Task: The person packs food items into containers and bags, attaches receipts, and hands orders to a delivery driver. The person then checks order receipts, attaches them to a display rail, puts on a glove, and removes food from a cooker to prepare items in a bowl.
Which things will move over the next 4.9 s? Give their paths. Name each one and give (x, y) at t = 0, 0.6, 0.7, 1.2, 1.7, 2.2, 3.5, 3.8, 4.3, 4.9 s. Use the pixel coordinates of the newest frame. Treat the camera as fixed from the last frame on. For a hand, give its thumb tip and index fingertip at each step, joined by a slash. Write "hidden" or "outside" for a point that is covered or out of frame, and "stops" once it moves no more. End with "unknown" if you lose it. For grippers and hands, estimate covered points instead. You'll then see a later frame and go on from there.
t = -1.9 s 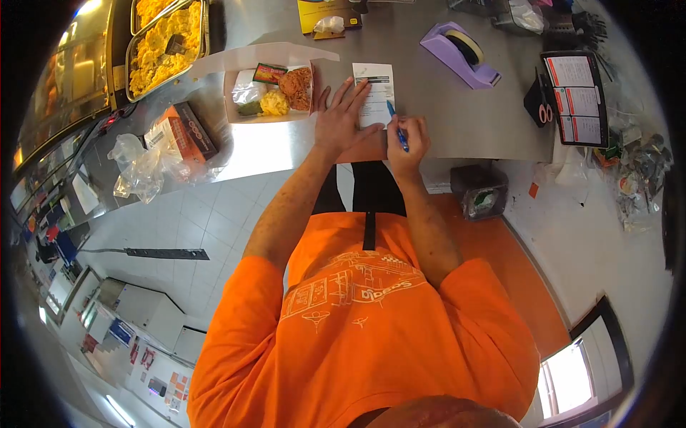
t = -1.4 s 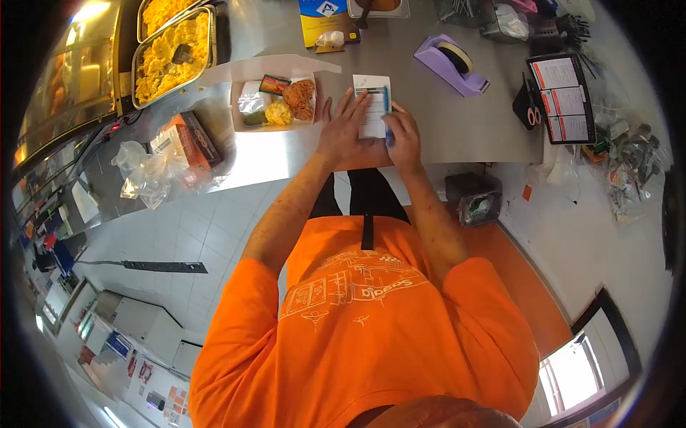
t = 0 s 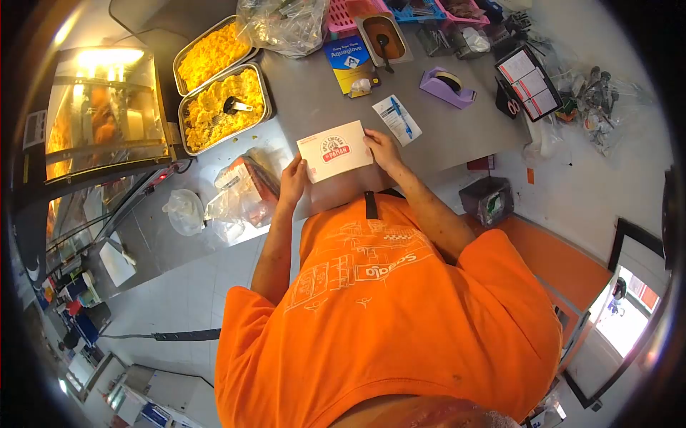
red and white takeaway food box: (334, 151) (345, 160) (352, 163) (367, 155) (384, 152) (391, 129) (396, 141) (407, 137) stops
short white order receipt: (397, 120) (397, 120) (397, 120) (397, 120) (397, 120) (397, 120) (379, 129) (397, 134) stops
left hand: (303, 159)/(303, 153) (329, 171)/(336, 134) (340, 184)/(345, 145) (372, 189)/(377, 162) (394, 168)/(378, 151) (403, 154)/(390, 130) (383, 142)/(364, 132) (405, 151)/(395, 131) stops
right hand: (362, 137)/(362, 132) (375, 166)/(362, 149) (380, 170)/(368, 154) (404, 165)/(394, 155) (466, 91)/(463, 94) (474, 108)/(473, 110) (403, 153)/(396, 142) (456, 119)/(455, 109) (481, 100)/(478, 99) (388, 105)/(392, 112)

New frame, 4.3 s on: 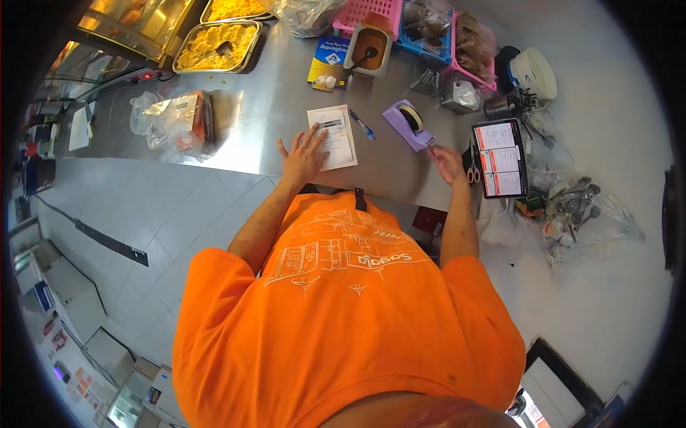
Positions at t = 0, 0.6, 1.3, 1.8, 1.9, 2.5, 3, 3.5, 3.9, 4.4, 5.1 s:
red and white takeaway food box: (332, 138) (332, 139) (332, 137) (332, 137) (332, 137) (331, 138) (334, 138) (337, 127) (350, 136) (340, 135) (330, 148)
short white order receipt: (333, 137) (334, 140) (334, 137) (333, 137) (333, 137) (333, 137) (334, 138) (338, 127) (349, 134) hidden hidden
small thin plastic packet: hidden hidden hidden hidden hidden hidden hidden hidden (476, 90) (344, 99) (337, 137)
left hand: (326, 155)/(325, 133) (325, 154)/(324, 133) (326, 156)/(324, 132) (326, 165)/(319, 134) (328, 166)/(321, 136) (326, 164)/(319, 134) (324, 162)/(320, 130) (327, 150)/(338, 106) (341, 142)/(342, 122) (336, 132)/(339, 130) (335, 131)/(337, 128)
right hand: (436, 147)/(433, 146) (330, 102)/(331, 110) (360, 100)/(360, 95) (429, 137)/(428, 138) (434, 140)/(432, 140) (388, 165)/(388, 163) (340, 165)/(359, 169) (454, 88)/(457, 87) (475, 88)/(477, 88) (343, 123)/(342, 120) (339, 116)/(348, 104)

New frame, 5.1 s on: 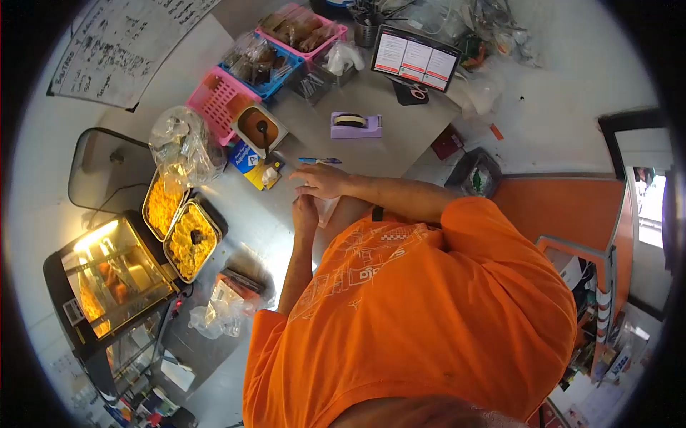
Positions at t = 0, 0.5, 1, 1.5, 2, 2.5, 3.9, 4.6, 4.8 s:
clear plastic carrier bag: hidden (481, 87) (481, 89) (489, 84) (484, 98) (487, 138) (511, 197) (403, 215) (443, 228)
left hand: (312, 196)/(311, 192) (319, 201)/(294, 201) (438, 91)/(423, 72) (434, 83)/(414, 69) (475, 91)/(477, 89) (403, 153)/(439, 151) (483, 190)/(482, 185) (402, 239)/(391, 227) (442, 231)/(442, 218)
right hand: (299, 192)/(293, 178) (481, 96)/(482, 93) (486, 89)/(491, 90) (516, 78)/(512, 78) (499, 106)/(501, 101) (529, 139)/(541, 142) (546, 202)/(554, 194) (520, 169)/(515, 171) (449, 233)/(448, 234)

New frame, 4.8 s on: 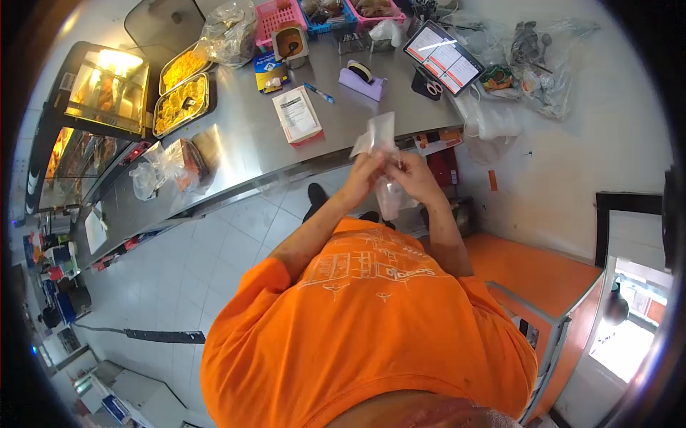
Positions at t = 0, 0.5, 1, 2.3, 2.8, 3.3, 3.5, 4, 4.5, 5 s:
red and white takeaway food box: (298, 116) (298, 116) (298, 116) (298, 116) (298, 116) (250, 85) (218, 158) (279, 127) (258, 116) (238, 111)
short white order receipt: (297, 114) (297, 114) (297, 114) (297, 114) (297, 114) (250, 88) (256, 103) (266, 131) (253, 110) (228, 106)
clear plastic carrier bag: (382, 158) (303, 134) (182, 112) (236, 140) (238, 131) (236, 142) (256, 123) (249, 139) (234, 104) (210, 93)
left hand: (378, 158)/(386, 153) (276, 148)/(272, 134) (161, 137)/(162, 122) (201, 152)/(207, 152) (211, 145)/(215, 142) (212, 139)/(226, 141) (209, 135)/(224, 138) (235, 148)/(237, 151) (195, 131)/(193, 133) (178, 100)/(174, 101)
right hand: (384, 165)/(384, 169) (320, 156)/(332, 106) (224, 125)/(219, 116) (412, 66)/(415, 51) (304, 85)/(317, 65) (238, 108)/(222, 71) (221, 165)/(193, 155) (269, 127)/(246, 124) (276, 74)/(286, 72) (234, 72)/(233, 51)

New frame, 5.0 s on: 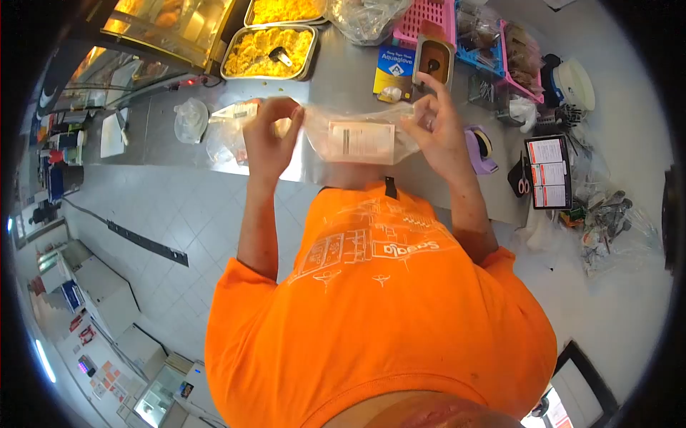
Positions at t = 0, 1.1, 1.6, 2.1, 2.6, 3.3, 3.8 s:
red and white takeaway food box: (361, 142) (394, 137) (377, 119) (378, 152) stops
short white order receipt: (360, 142) (378, 126) (372, 142) (367, 154) stops
clear plastic carrier bag: (357, 136) (377, 115) (351, 78) (368, 139) (373, 143) (373, 145) (365, 139)
left hand: (302, 112)/(295, 109) (376, 89)/(393, 90) (382, 74)/(375, 64) (383, 139)/(366, 138) (367, 142)/(366, 148) (362, 144)/(361, 147) (366, 143)/(367, 147)
right hand: (400, 126)/(410, 90) (414, 158)/(427, 130) (474, 101)/(476, 96) (484, 87)/(481, 87) (500, 90)/(503, 91) (388, 151)/(389, 149) (377, 140)/(375, 140)

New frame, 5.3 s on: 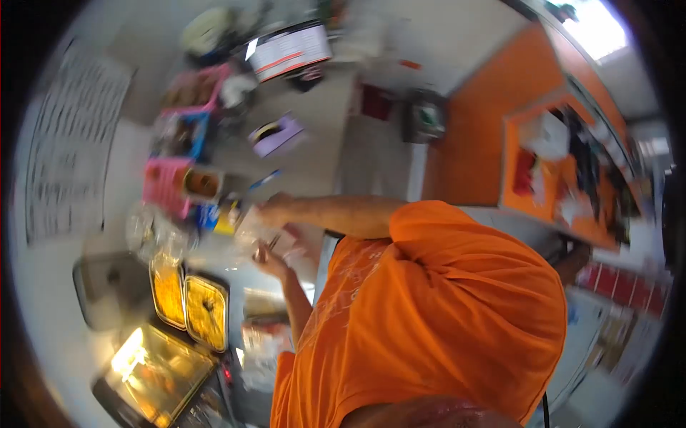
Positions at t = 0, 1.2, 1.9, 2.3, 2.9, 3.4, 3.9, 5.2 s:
red and white takeaway food box: (281, 244) (281, 244) (281, 244) (281, 244) (281, 244) (281, 244) (281, 244) (357, 196)
clear plastic carrier bag: (268, 238) (264, 243) (264, 243) (264, 243) (264, 243) (264, 243) (264, 243) (362, 206)
long white receipt with QR code: hidden (548, 178) (519, 191) (519, 198) (513, 206) (463, 184) (386, 170) hidden
left hand: (260, 244)/(253, 246) (550, 169)/(547, 165) (523, 183)/(518, 180) (523, 193)/(519, 191) (515, 211)/(511, 211) (468, 189)/(466, 184) (390, 174)/(395, 167) (316, 198)/(322, 197)
right hand: (268, 223)/(268, 217) (558, 184)/(559, 182) (529, 198)/(531, 198) (514, 198)/(512, 201) (542, 181)/(541, 176) (525, 197)/(524, 197) (425, 197)/(425, 201) (383, 183)/(382, 174)

